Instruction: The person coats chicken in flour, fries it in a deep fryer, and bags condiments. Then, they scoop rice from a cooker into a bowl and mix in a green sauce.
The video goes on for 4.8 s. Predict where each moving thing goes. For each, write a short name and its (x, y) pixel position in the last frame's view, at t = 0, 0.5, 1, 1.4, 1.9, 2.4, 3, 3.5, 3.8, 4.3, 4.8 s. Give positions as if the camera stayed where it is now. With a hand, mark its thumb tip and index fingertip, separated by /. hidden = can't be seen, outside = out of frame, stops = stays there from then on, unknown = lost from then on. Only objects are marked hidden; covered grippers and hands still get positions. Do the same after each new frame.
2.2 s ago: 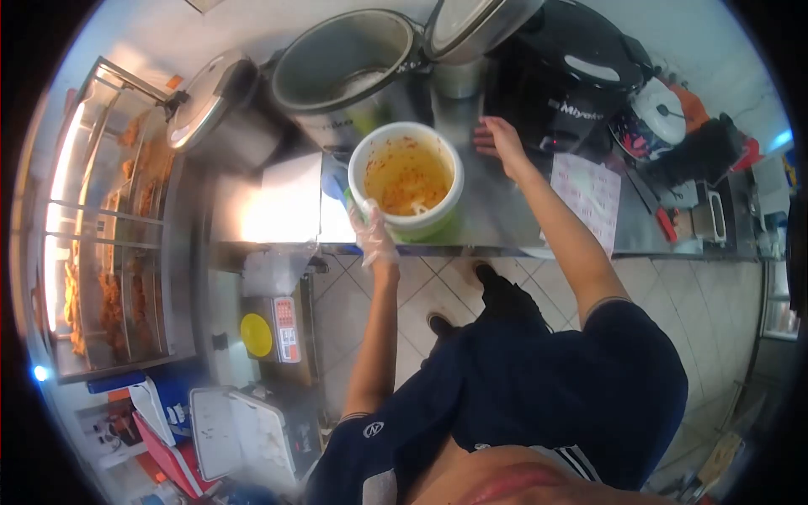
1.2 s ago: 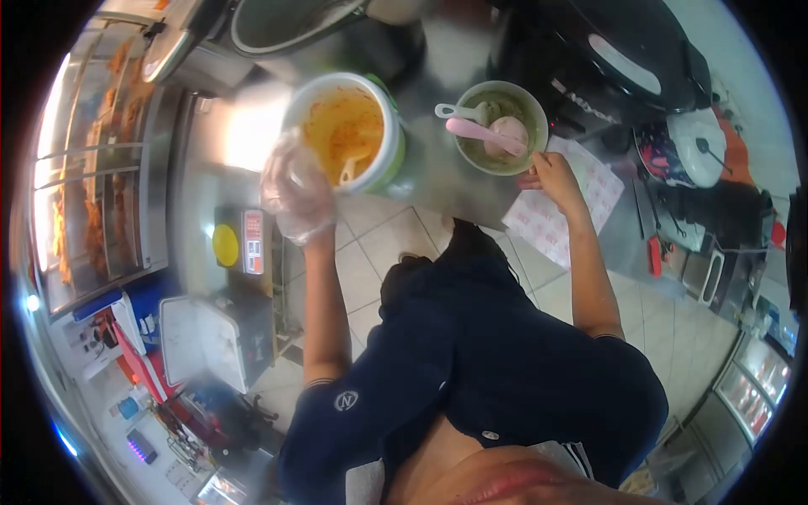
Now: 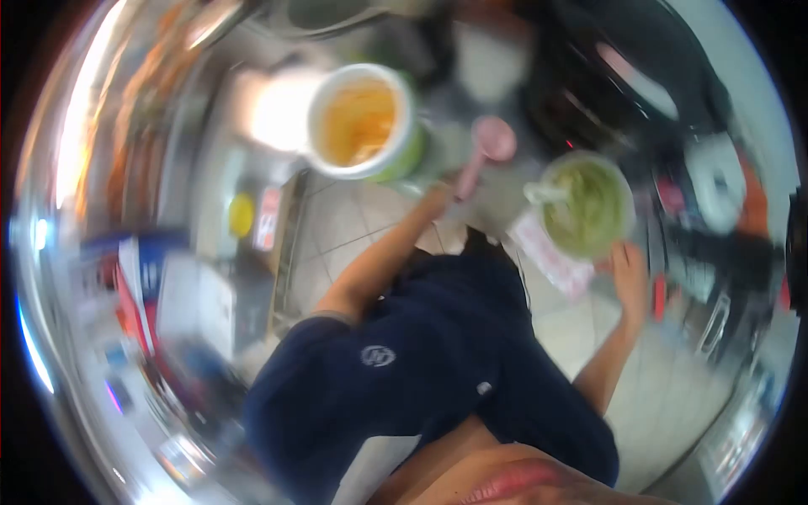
bowl of green rice with white paddle: (585, 206) (547, 193) (530, 227) (424, 247) (294, 368) (306, 376) (291, 401) (296, 391) (271, 336) (265, 225) (271, 196)
pink rice scoop: (487, 149) (470, 152) (470, 154) (452, 167) stops
blue rice scoop: (340, 110) (340, 110) (340, 110) (340, 110) (340, 110) (281, 222) (239, 287) (306, 171) (367, 113) (377, 135) (377, 135)
left hand: (466, 181)/(476, 172) (459, 181)/(455, 174) (451, 198)/(447, 180) (403, 248)/(408, 241) (303, 385)/(306, 385) (319, 391)/(326, 389) (307, 402)/(313, 404) (303, 401)/(303, 401) (267, 348)/(271, 349) (247, 238)/(250, 241) (251, 201)/(251, 204)
right hand: (618, 244)/(610, 258) (593, 204)/(597, 220) (577, 248)/(567, 259) (477, 232)/(493, 242) (283, 214)/(282, 198) (255, 260)/(257, 253) (224, 330)/(224, 323) (252, 236)/(260, 217) (322, 156)/(323, 135) (236, 173)/(231, 166) (220, 38)/(218, 36)

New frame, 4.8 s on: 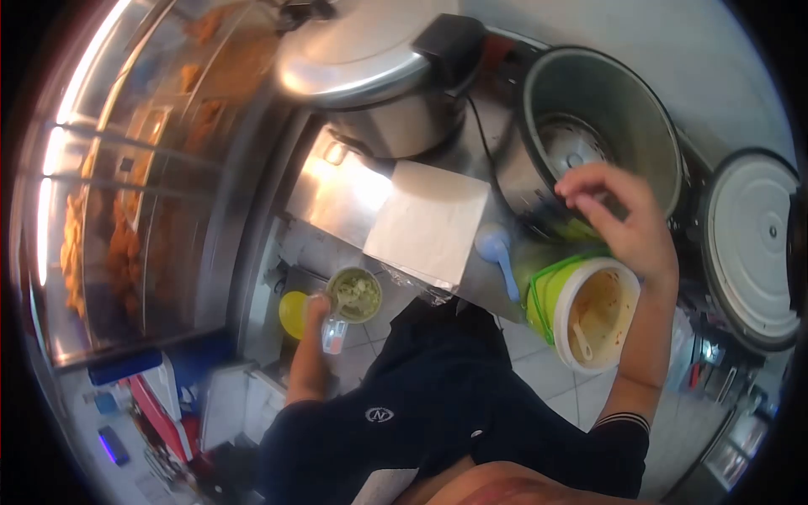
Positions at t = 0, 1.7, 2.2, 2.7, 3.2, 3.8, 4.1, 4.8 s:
bowl of green rice with white paddle: (353, 295) (349, 322) (379, 380) (404, 464) (380, 475) outside outside outside
left hand: (324, 297)/(322, 298) (326, 323)/(329, 325) (364, 396)/(367, 393) (405, 479)/(409, 476) (393, 481)/(396, 478) outside outside outside
right hand: (584, 207)/(575, 195) (393, 329)/(383, 294) (523, 413)/(523, 402) (539, 387)/(540, 382) (415, 374)/(421, 371) outside/(285, 503) outside outside

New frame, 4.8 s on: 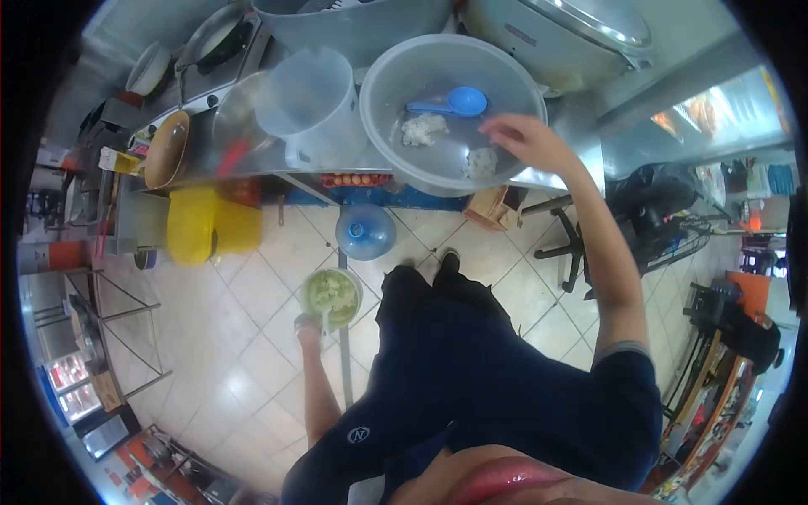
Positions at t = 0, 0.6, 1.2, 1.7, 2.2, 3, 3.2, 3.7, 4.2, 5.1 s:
bowl of green rice with white paddle: (331, 298) (327, 263) (337, 260) (340, 247) (344, 233) (365, 231) (362, 244) (353, 264) hidden hidden
blue rice scoop: (457, 102) (485, 50) outside (655, 23) (744, 108) (611, 266) (595, 241) (578, 206) (583, 203) (612, 287)
steel rice cooker lid: (593, 19) (593, 19) (559, 2) (599, 18) (658, 51) (585, 233) (576, 213) (562, 178) (562, 175) (573, 178)
left hand: (312, 319)/(314, 317) (307, 273)/(306, 276) (315, 273)/(314, 274) unknown
right hand: (497, 137)/(488, 130) (508, 21)/(501, 22) outside unknown

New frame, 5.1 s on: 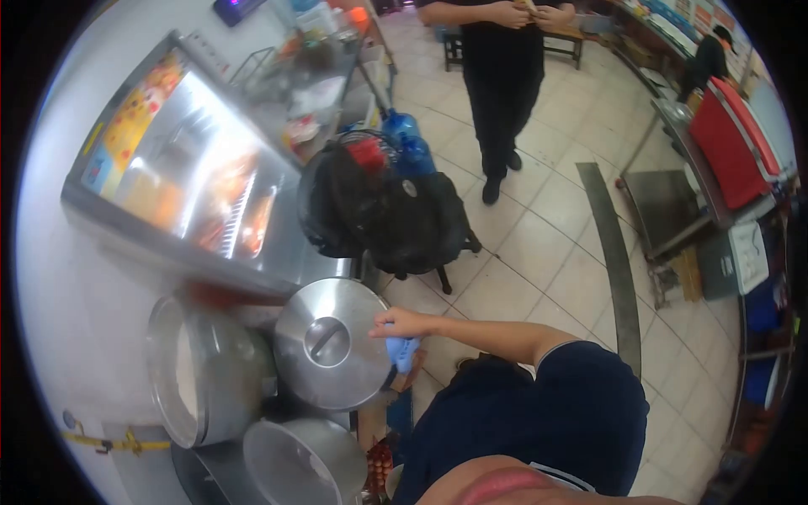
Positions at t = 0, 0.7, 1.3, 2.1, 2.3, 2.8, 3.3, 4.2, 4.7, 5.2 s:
bowl of green rice with white paddle: hidden hidden (396, 479) (429, 503) (448, 497) (459, 498) (444, 500) outside outside outside
blue rice scoop: (403, 350) (445, 354) (432, 364) (170, 382) (187, 374) (196, 371) (187, 368) (219, 473) outside (149, 433)
left hand: (378, 443)/(379, 444) (363, 431)/(364, 432) (373, 486)/(374, 487) outside outside outside outside outside outside outside
right hand: (373, 339)/(388, 338) (439, 336)/(437, 326) (431, 365)/(426, 370) (165, 370)/(161, 368) (176, 364)/(174, 363) (190, 363)/(189, 362) (195, 365)/(195, 365) (224, 470)/(229, 468) outside (154, 428)/(152, 421)

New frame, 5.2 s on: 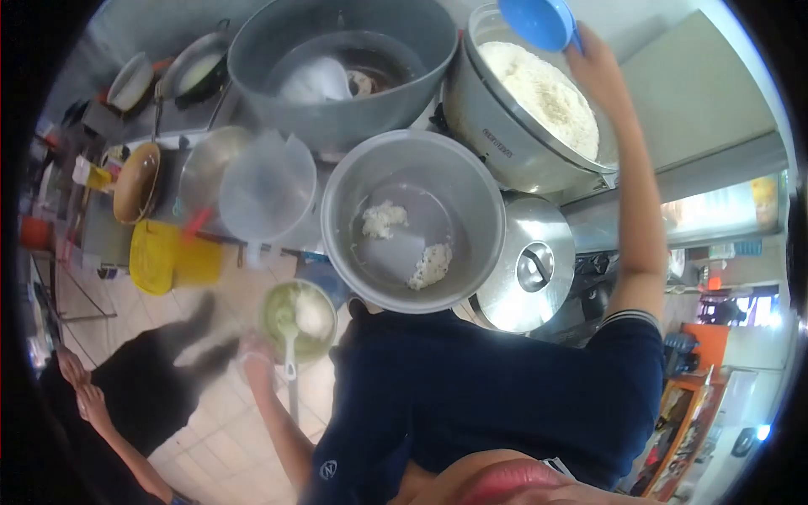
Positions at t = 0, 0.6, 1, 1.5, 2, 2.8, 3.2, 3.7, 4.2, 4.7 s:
bowl of green rice with white paddle: (298, 321) (320, 328) (323, 316) (317, 312) (307, 316) (286, 341) (294, 321) (293, 316) (308, 317) (308, 314)
blue rice scoop: (540, 20) (522, 72) (534, 97) (551, 108) (591, 52) (297, 305) (514, 291) (540, 250) (557, 318) (694, 342)
steel rice cooker lid: (525, 265) (525, 265) (525, 265) (525, 265) (525, 265) (525, 265) (525, 265) (526, 267) (515, 319) (617, 294)
left hand: (258, 342)/(254, 335) (293, 349)/(292, 351) (301, 345)/(296, 346) (300, 346)/(291, 343) (276, 340)/(270, 336) (255, 352)/(258, 350) (262, 337)/(260, 328) (262, 331)/(258, 329) (275, 327)/(278, 330) (277, 326)/(279, 328)
right hand: (559, 48)/(560, 44) (546, 79)/(546, 80) (542, 103)/(551, 104) (567, 124)/(566, 121) (588, 76)/(580, 78) (313, 319)/(318, 310) (482, 307)/(480, 307) (532, 268)/(541, 259) (540, 327)/(546, 321) (668, 316)/(667, 323)

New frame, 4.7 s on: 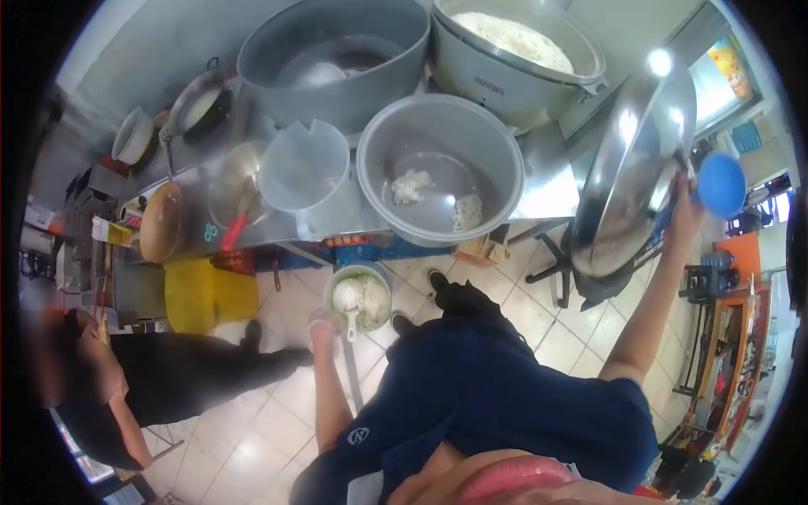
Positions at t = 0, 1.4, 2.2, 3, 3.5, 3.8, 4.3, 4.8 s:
bowl of green rice with white paddle: (359, 298) (374, 321) (369, 442) (351, 490) (303, 482) (317, 491) (339, 496) (336, 483)
blue rice scoop: (716, 187) outside (288, 375) (274, 346) (292, 335) (293, 331) (283, 326) (279, 325)
steel rice cooker lid: (634, 174) (518, 28) (476, 98) hidden hidden hidden hidden hidden
left hand: (330, 318)/(332, 320) (372, 348)/(372, 354) (381, 463)/(382, 463) outside (307, 504)/(311, 504) outside outside (343, 504)/(349, 504)
right hand: (683, 172)/(686, 180) outside (304, 372)/(297, 370) (279, 343)/(285, 339) (299, 333)/(303, 330) (299, 330)/(305, 327) (288, 323)/(293, 321) (284, 322)/(289, 319)

